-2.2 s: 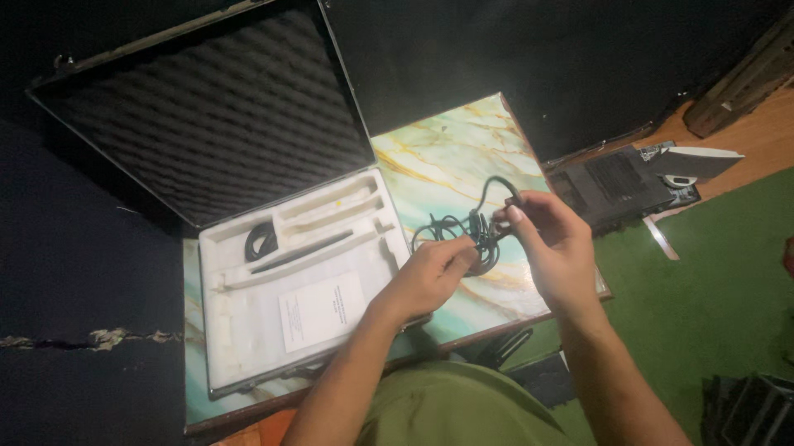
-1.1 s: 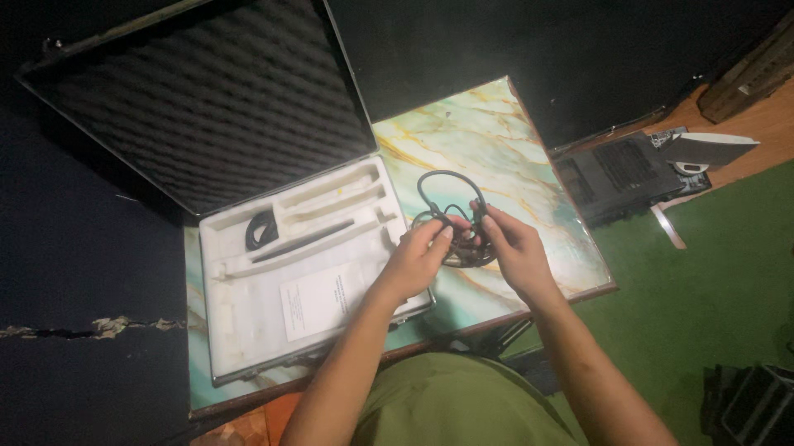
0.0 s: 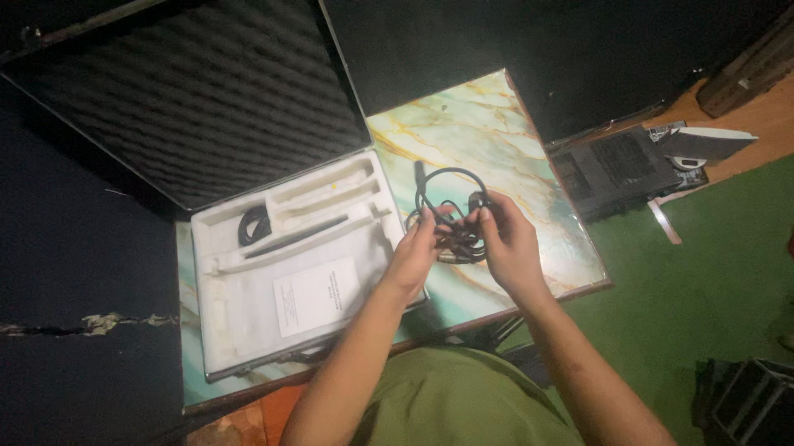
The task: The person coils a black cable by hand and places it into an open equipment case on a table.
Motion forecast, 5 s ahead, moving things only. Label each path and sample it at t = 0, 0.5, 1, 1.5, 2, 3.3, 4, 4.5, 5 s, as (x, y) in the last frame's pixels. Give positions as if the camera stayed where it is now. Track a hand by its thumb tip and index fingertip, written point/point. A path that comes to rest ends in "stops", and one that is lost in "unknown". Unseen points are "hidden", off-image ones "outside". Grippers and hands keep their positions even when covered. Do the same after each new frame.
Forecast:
black audio cable: (452, 217) (444, 221) (450, 236) (448, 243) (439, 241) (432, 253) (429, 256) (436, 251) (449, 240)
left hand: (424, 208)/(453, 209) (408, 200)/(433, 195) (428, 212)/(440, 231) (451, 216)/(455, 224) (428, 209)/(431, 230) (434, 225)/(436, 241) (437, 223)/(439, 249) (435, 217)/(435, 234) (447, 222)/(448, 228)
right hand: (481, 212)/(475, 194) (465, 232)/(468, 204) (456, 243)/(461, 197) (460, 236)/(456, 227) (459, 251)/(444, 227) (434, 264)/(440, 246) (434, 260)/(444, 245) (451, 247)/(446, 226) (468, 235)/(467, 219)

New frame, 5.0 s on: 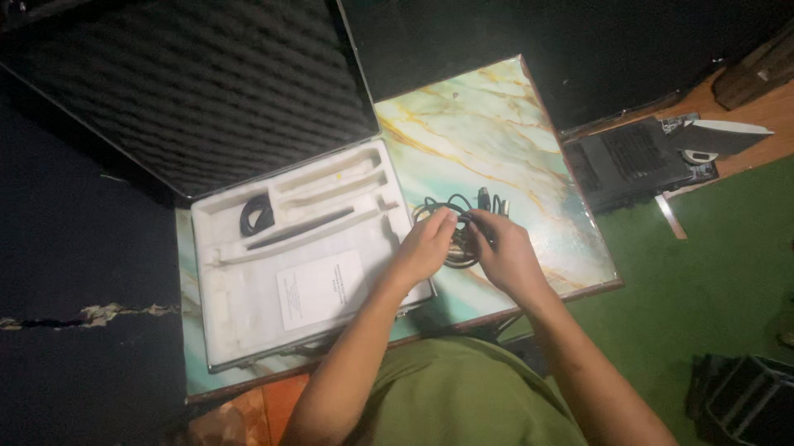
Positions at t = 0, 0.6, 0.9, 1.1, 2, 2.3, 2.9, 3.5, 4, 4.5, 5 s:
black audio cable: (454, 234) (469, 229) (472, 229) (472, 233) (478, 214) (476, 216) (466, 219) (469, 220) (469, 222) (471, 222) (455, 219)
left hand: (452, 215)/(453, 221) (462, 205)/(448, 198) (461, 204)/(458, 209) (468, 207)/(466, 215) (456, 195)/(465, 199) (457, 197)/(457, 200) (443, 200)/(447, 205) (450, 201)/(444, 206) (451, 202)/(456, 208) (454, 206)/(463, 211) (438, 204)/(441, 209)
right hand: (474, 229)/(474, 212) (485, 217)/(481, 200) (478, 225)/(474, 206) (475, 231)/(470, 205) (505, 201)/(501, 188) (500, 203)/(491, 193) (488, 205)/(487, 194) (491, 208)/(496, 201) (491, 211)/(494, 204) (494, 209)/(494, 206) (464, 241)/(475, 205)

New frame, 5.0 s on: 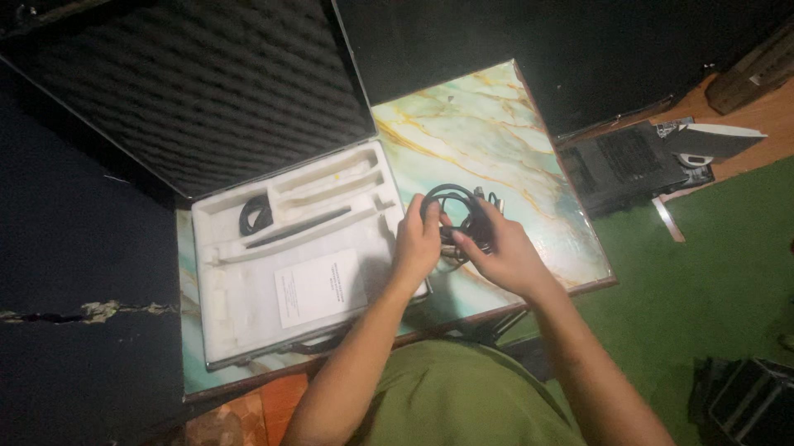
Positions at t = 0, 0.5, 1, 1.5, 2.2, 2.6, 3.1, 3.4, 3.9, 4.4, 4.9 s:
black audio cable: (452, 217) (450, 218) (460, 229) (465, 228) (467, 227) (471, 225) (460, 221) (453, 226) (448, 228) (436, 235) (448, 245)
left hand: (435, 203)/(438, 208) (432, 204)/(433, 212) (445, 217)/(441, 212) (454, 214)/(442, 207) (457, 215)/(456, 213) (458, 215)/(474, 220) (443, 213)/(444, 199) (441, 217)/(437, 204) (440, 214)/(434, 205) (425, 215)/(423, 203) (442, 228)/(440, 219)
right hand: (460, 238)/(471, 203) (484, 231)/(473, 214) (477, 223)/(470, 210) (483, 220)/(476, 206) (486, 214)/(486, 199) (496, 213)/(493, 197) (482, 217)/(486, 202) (466, 230)/(470, 214) (455, 248)/(459, 214) (479, 259)/(470, 251) (475, 239)/(466, 218)

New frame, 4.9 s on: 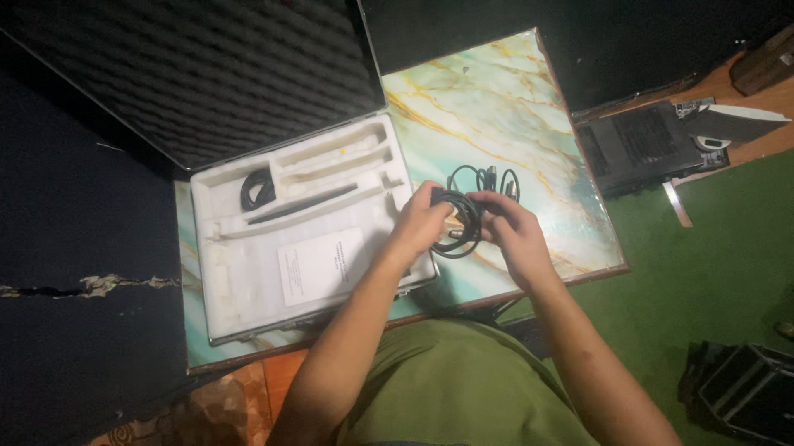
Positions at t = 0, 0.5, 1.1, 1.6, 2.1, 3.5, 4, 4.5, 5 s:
black audio cable: (455, 224) (470, 221) (471, 213) (480, 217) (486, 209) (452, 192) (455, 203) (450, 206) (383, 212)
left hand: (449, 206)/(448, 197) (460, 210)/(461, 193) (466, 203)/(466, 190) (476, 203)/(454, 182) (481, 206)/(450, 210) (439, 183)/(443, 177) (440, 192)/(443, 196) (439, 200)/(433, 196) (361, 207)/(373, 206)
right hand: (484, 219)/(476, 197) (477, 217)/(475, 192) (483, 210)/(493, 193) (493, 207)/(504, 195) (503, 200)/(515, 186) (468, 250)/(470, 229) (495, 207)/(488, 197) (467, 215)/(477, 197) (398, 220)/(405, 197)

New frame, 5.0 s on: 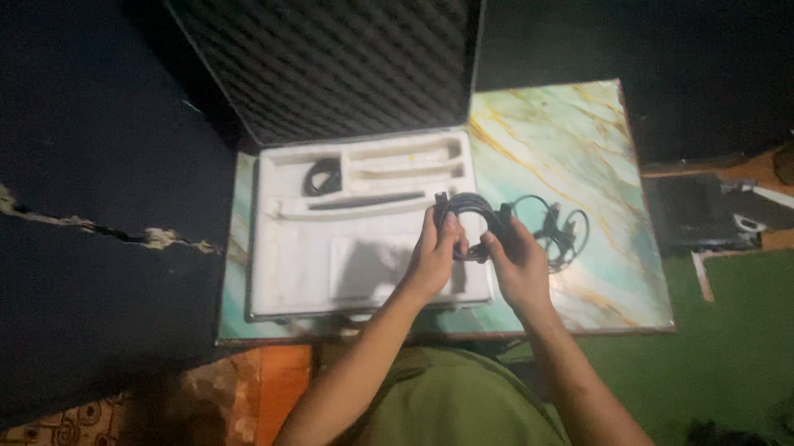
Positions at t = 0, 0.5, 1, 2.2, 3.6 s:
black audio cable: (470, 225) (335, 229) (287, 212) (280, 176) (277, 181)
left hand: (451, 217)/(458, 219) (312, 226)/(325, 222) (274, 212)/(282, 212) (269, 175)/(261, 164) (269, 173)/(255, 149)
right hand: (487, 236)/(493, 215) (344, 236)/(354, 217) (287, 211)/(296, 195) (294, 180)/(291, 170) (292, 176)/(291, 172)

